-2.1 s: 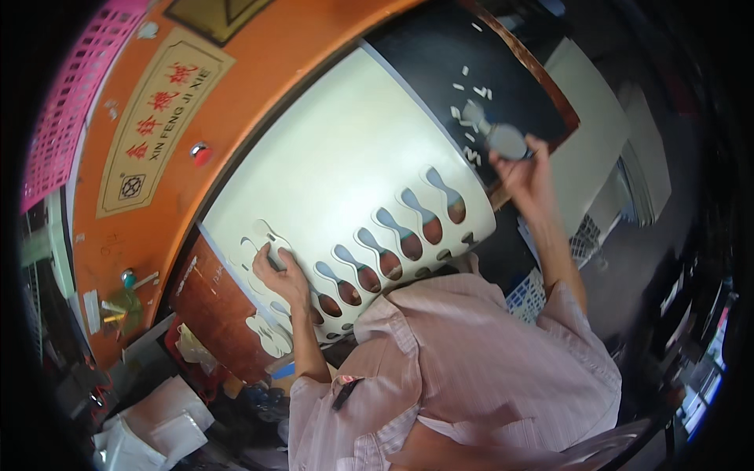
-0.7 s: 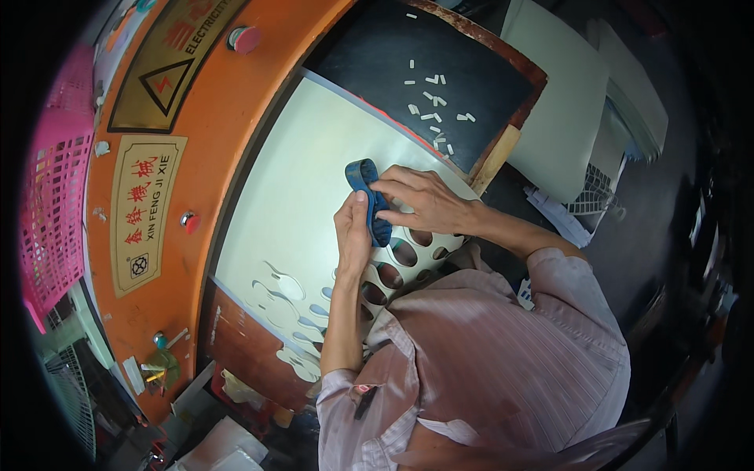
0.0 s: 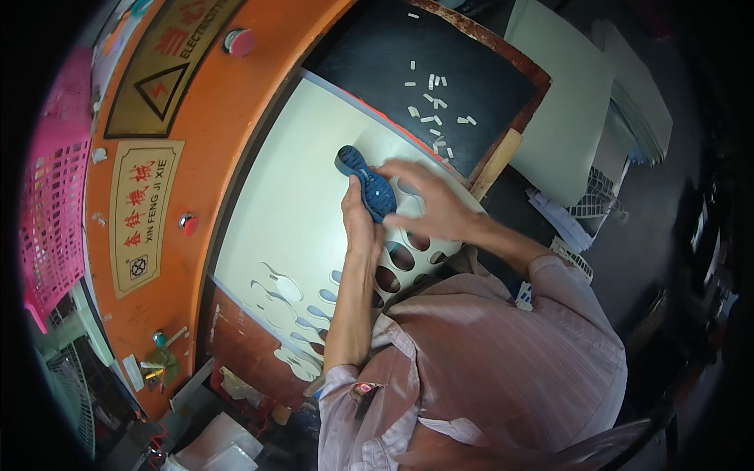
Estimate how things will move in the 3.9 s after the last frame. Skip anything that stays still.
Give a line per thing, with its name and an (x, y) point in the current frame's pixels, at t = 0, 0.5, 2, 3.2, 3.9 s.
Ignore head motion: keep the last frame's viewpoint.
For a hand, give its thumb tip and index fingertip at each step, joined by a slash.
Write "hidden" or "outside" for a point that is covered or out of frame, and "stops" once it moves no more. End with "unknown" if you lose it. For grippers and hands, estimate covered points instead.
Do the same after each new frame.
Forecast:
blue sole-shaped cutting die: (368, 185) (291, 246) hidden (292, 258) (312, 223)
large white sheet with sole-shaped cutouts: (328, 218) (328, 218) (337, 221) (338, 242) (338, 242)
reddish wooden sliding press table with cutting mat: (247, 347) (247, 347) (238, 364) (254, 365) (254, 365)
left hand: (351, 176)/(377, 170) (322, 322)/(315, 317) (284, 303)/(286, 302) (295, 281)/(270, 271) (312, 270)/(287, 256)
right hand: (393, 209)/(390, 161) (319, 266)/(299, 233) (456, 99)/(454, 91) (327, 266)/(308, 234) (336, 250)/(321, 212)

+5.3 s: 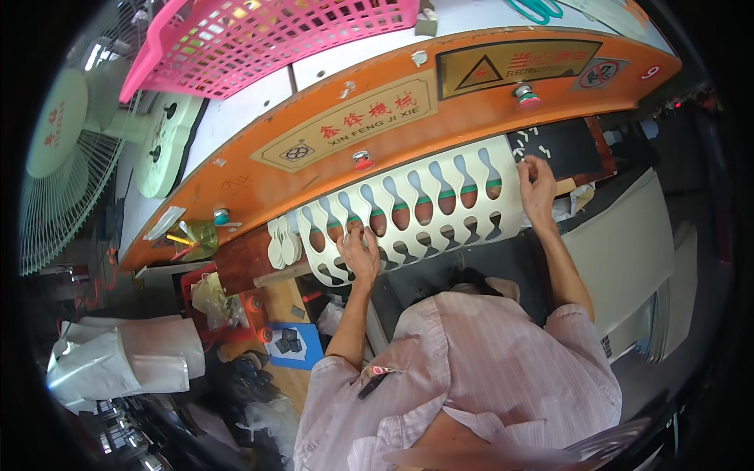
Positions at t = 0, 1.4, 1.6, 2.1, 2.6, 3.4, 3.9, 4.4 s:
blue sole-shaped cutting die: hidden (376, 193) (380, 187) (391, 178) (386, 153) stops
large white sheet with sole-shaped cutouts: (410, 203) (399, 213) (399, 213) (399, 213) (399, 217) (399, 182) (396, 193) (391, 195)
reddish wooden sliding press table with cutting mat: (244, 261) (244, 261) (244, 261) (244, 261) (256, 270) (243, 236) (248, 249) (257, 251)
left hand: (367, 232)/(363, 228) (379, 218)/(360, 196) (381, 221)/(362, 199) (375, 227)/(362, 211) (377, 265)/(365, 258) (356, 195)/(348, 193) (363, 212)/(353, 209) (380, 182)/(361, 163)
right hand: (521, 159)/(525, 157) (391, 226)/(390, 196) (400, 211)/(402, 193) (410, 217)/(408, 186) (430, 173)/(434, 160) (488, 138)/(497, 136) (492, 156)/(494, 162) (399, 186)/(400, 155)

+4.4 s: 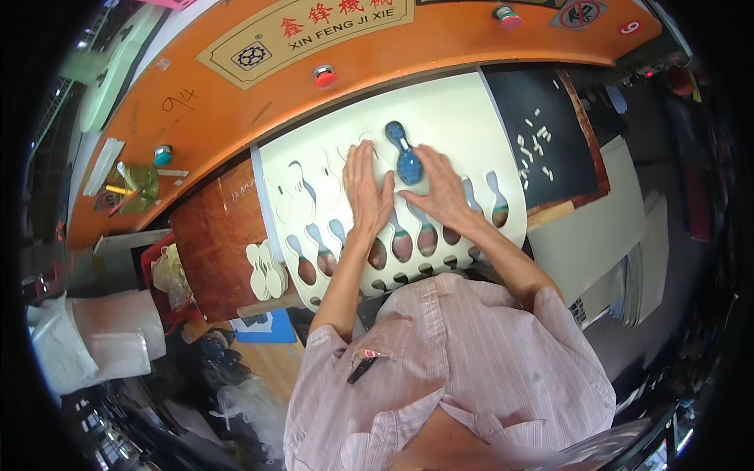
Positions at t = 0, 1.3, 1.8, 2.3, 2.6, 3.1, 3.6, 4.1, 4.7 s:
blue sole-shaped cutting die: (404, 153) (495, 143) (509, 146) (520, 144) (488, 127) (453, 136) (424, 141) (426, 134) (425, 133)
reddish wooden sliding press table with cutting mat: (218, 241) (218, 241) (218, 241) (218, 241) (218, 241) (218, 241) (218, 241) (210, 240) (196, 228)
left hand: (387, 177)/(366, 147) (471, 150)/(486, 159) (486, 146)/(497, 162) (498, 141)/(507, 158) (470, 125)/(484, 138) (421, 146)/(432, 145) (360, 263)/(354, 255) (361, 252)/(342, 244) (339, 191)/(331, 193)
right hand: (411, 189)/(423, 150) (485, 170)/(491, 146) (497, 164)/(503, 149) (509, 153)/(512, 157) (521, 150)/(526, 148) (447, 175)/(465, 139) (428, 177)/(440, 142) (423, 170)/(439, 135) (536, 96)/(539, 99)

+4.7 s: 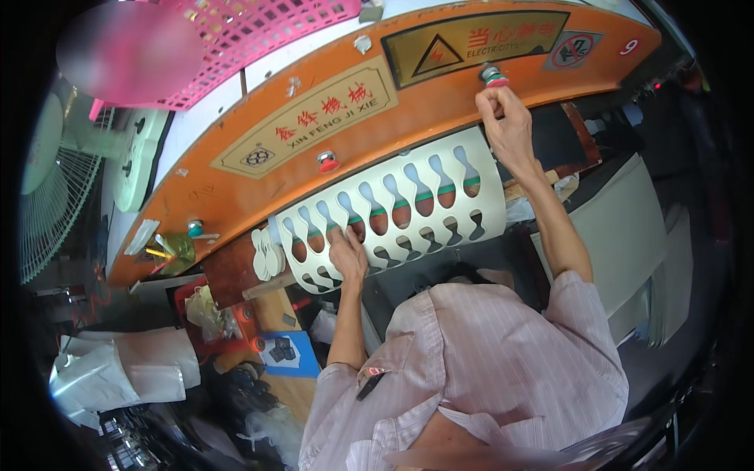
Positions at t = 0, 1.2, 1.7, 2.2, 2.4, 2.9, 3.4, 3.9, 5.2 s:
blue sole-shaped cutting die: (404, 152) (404, 152) (412, 171) (430, 167) (431, 165) (432, 156) hidden hidden (514, 151)
large white sheet with sole-shaped cutouts: (389, 206) (393, 218) (393, 218) (393, 218) (391, 221) (394, 218) (394, 207) (389, 210) (397, 208)
reddish wooden sliding press table with cutting mat: (230, 268) (241, 270) (241, 270) (241, 270) (240, 274) (236, 275) (230, 283) (234, 291) (270, 243)
left hand: (349, 226)/(343, 229) (366, 225)/(345, 208) (409, 196)/(393, 173) (385, 221)/(375, 203) (362, 276)/(355, 267) (356, 251)/(348, 248) (347, 229)/(337, 227) (349, 233)/(341, 232) (431, 204)/(412, 178)
right hand: (481, 100)/(487, 103) (445, 194)/(460, 163) (427, 198)/(432, 173) (436, 199)/(441, 167) (435, 195)/(441, 163) (475, 125)/(480, 123) (502, 177)/(508, 172) (495, 185)/(499, 181) (537, 162)/(511, 157)

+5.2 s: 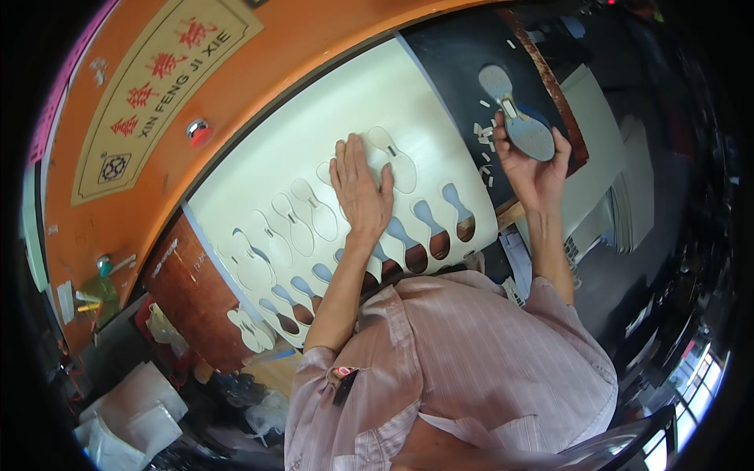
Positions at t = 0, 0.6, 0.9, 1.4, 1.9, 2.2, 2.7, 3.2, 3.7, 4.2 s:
blue sole-shaped cutting die: (517, 114) (435, 140) (431, 142) (430, 120) (429, 125) (429, 125) (429, 125) (429, 125) (444, 186) (491, 168)
large white sheet with sole-shaped cutouts: (344, 188) (344, 188) (344, 188) (332, 181) (320, 169) (320, 151) (313, 150) (332, 174) (337, 186) (337, 186)
reddish wooden sliding press table with cutting mat: (194, 294) (194, 294) (194, 294) (188, 313) (184, 323) (179, 328) (185, 331) (192, 317) (217, 314) (217, 314)
left hand: (386, 168)/(356, 137) (385, 168)/(355, 137) (368, 188)/(351, 163) (324, 273)/(306, 270) (290, 226)/(280, 223) (277, 210)/(263, 207) (276, 204)/(263, 203) (314, 263)/(293, 258) (430, 185)/(415, 153) (426, 188)/(413, 160)
right hand: (542, 129)/(505, 113) (436, 167)/(450, 134) (427, 169)/(444, 135) (443, 141)/(457, 117) (507, 90)/(503, 88) (498, 132)/(498, 127) (464, 115)/(460, 118) (469, 172)/(479, 164) (438, 196)/(452, 167) (494, 166)/(478, 153)

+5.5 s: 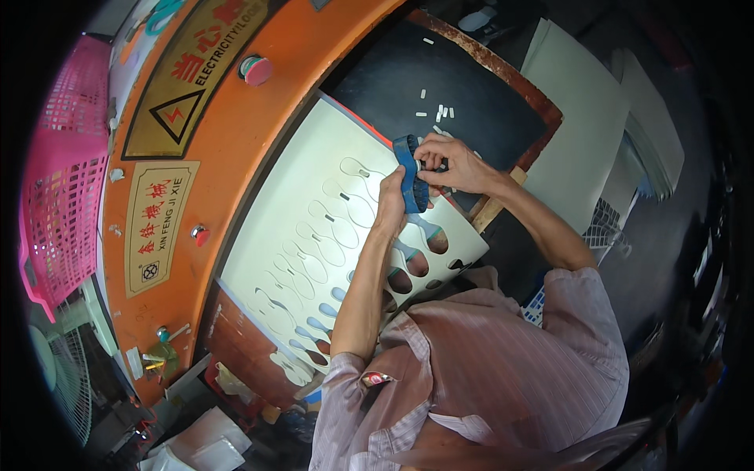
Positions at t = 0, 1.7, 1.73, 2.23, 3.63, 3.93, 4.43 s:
blue sole-shaped cutting die: (411, 174) (381, 203) (384, 202) (438, 160) (252, 314) (258, 312) (252, 307)
large white sheet with sole-shaped cutouts: (339, 230) (339, 230) (339, 230) (344, 237) (357, 226) (362, 220) (372, 224)
left hand: (398, 165)/(425, 171) (381, 195)/(391, 188) (383, 193)/(391, 184) (374, 308)/(365, 306) (336, 366)/(334, 364) (338, 361)/(336, 357) (335, 358)/(333, 355)
right hand: (422, 176)/(421, 164) (414, 192)/(409, 176) (409, 210)/(403, 191) (451, 165)/(456, 149) (277, 321)/(259, 299) (285, 318)/(263, 293) (280, 317)/(262, 291)

